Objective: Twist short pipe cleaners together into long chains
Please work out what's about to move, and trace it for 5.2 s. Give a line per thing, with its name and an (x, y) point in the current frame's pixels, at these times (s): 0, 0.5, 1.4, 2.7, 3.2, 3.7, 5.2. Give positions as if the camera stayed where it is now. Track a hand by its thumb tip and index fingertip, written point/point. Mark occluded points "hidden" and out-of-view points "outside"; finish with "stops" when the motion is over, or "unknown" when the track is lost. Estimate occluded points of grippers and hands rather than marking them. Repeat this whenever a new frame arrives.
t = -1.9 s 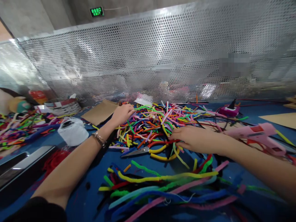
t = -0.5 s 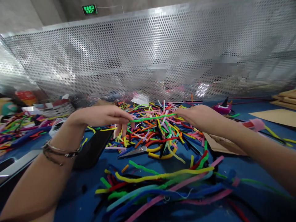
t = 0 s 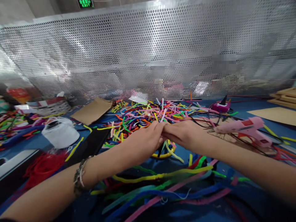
green pipe cleaner: (152, 115) (154, 114) (154, 120) (158, 132) (158, 138) (162, 132) (144, 142)
green pipe cleaner: hidden hidden (167, 114) (170, 128) (167, 128) (164, 132) (166, 132)
left hand: (163, 135)/(165, 125) (146, 119)/(145, 125) (147, 123)/(146, 129) (158, 135)/(160, 143) (159, 143)/(150, 154) (164, 135)/(160, 150) (164, 130)/(156, 145)
right hand: (164, 132)/(162, 133) (168, 129)/(164, 131) (172, 113)/(169, 117) (163, 131)/(164, 129) (164, 134)/(158, 135) (167, 134)/(170, 138) (175, 137)/(166, 133)

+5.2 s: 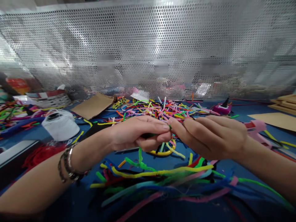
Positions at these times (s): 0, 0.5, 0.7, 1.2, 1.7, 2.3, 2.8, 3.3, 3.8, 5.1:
green pipe cleaner: (147, 138) (127, 112) (169, 124) (166, 121) (172, 134) (173, 126) (170, 130) (180, 127) (176, 129) (178, 125)
green pipe cleaner: (171, 128) (196, 145) (175, 122) (185, 125) (174, 134) (176, 123) (181, 134) (196, 121) (187, 125) (182, 124)
left hand: (168, 127)/(161, 141) (164, 122)/(161, 127) (169, 125)/(163, 140) (162, 122)/(156, 130) (174, 134)/(164, 148) (172, 130)/(160, 144) (170, 132)/(154, 143) (172, 132)/(161, 148) (174, 136)/(160, 156) (174, 130)/(160, 141)
right hand: (180, 134)/(171, 130) (176, 117)/(183, 138) (181, 122)/(176, 121) (173, 128)/(177, 134) (180, 137)/(182, 142) (182, 123)/(180, 128) (180, 133)/(189, 145) (186, 123)/(181, 115) (185, 128)/(175, 123) (192, 126)/(188, 131)

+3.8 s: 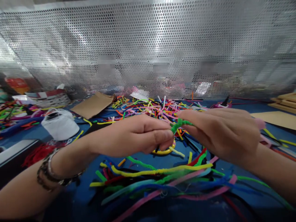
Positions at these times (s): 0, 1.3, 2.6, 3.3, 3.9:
green pipe cleaner: (175, 128) (177, 124) (179, 137) (166, 134) (121, 105)
green pipe cleaner: (186, 123) (181, 122) (188, 135) (174, 133) (201, 156)
left hand: (173, 134)/(159, 154) (173, 129)/(158, 140) (172, 141)/(157, 158) (165, 132)/(148, 150) (164, 124)/(151, 132)
right hand: (184, 126)/(174, 121) (191, 124)/(187, 129) (203, 138)/(197, 140) (185, 134)/(174, 136) (175, 131)/(182, 148)

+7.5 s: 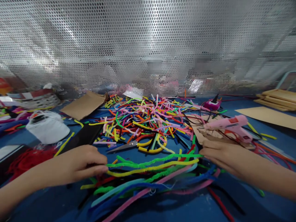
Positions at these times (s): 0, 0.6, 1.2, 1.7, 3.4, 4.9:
green pipe cleaner: (132, 165) (128, 169) (123, 173) stops
green pipe cleaner: (178, 157) (173, 165) (167, 173) stops
pale yellow pipe cleaner: (166, 148) (166, 148) (166, 148) (165, 111) hidden hidden
left hand: (115, 162)/(113, 153) (135, 206)/(145, 170) (138, 161)/(137, 149) (159, 122)/(162, 120) (130, 118)/(130, 116) (151, 109)/(154, 101)
right hand: (203, 158)/(193, 160) (179, 200)/(163, 165) (168, 155)/(167, 149) (168, 111)/(167, 117) (141, 106)/(142, 104) (148, 83)/(148, 88)

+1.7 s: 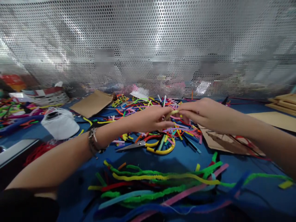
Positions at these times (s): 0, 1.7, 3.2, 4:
lime green pipe cleaner: hidden hidden (147, 87) (153, 85)
left hand: (171, 124)/(172, 121) (137, 118)/(137, 116) (160, 110)/(162, 102) (146, 91)/(148, 92)
right hand: (180, 112)/(178, 118) (148, 107)/(148, 104) (157, 84)/(158, 89) (166, 109)/(163, 109)

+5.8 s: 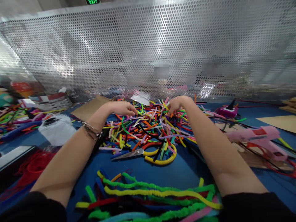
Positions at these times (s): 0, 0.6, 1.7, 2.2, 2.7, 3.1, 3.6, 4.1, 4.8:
lime green pipe cleaner: (142, 111) (133, 119) (126, 124) (125, 125) (132, 121) (130, 122) (127, 122) stops
short green pipe cleaner: hidden hidden hidden (181, 108) (180, 97) (151, 94) (142, 94) (140, 98) (138, 81)
left hand: (134, 115)/(137, 117) (135, 116)/(136, 119) (135, 120)/(131, 123) (135, 120)/(131, 122) (138, 114)/(139, 113) (150, 103)/(152, 105) (140, 100)/(137, 105) (141, 96)/(137, 106) (133, 85)/(129, 91)
right hand: (162, 112)/(165, 113) (163, 96)/(162, 102) unknown

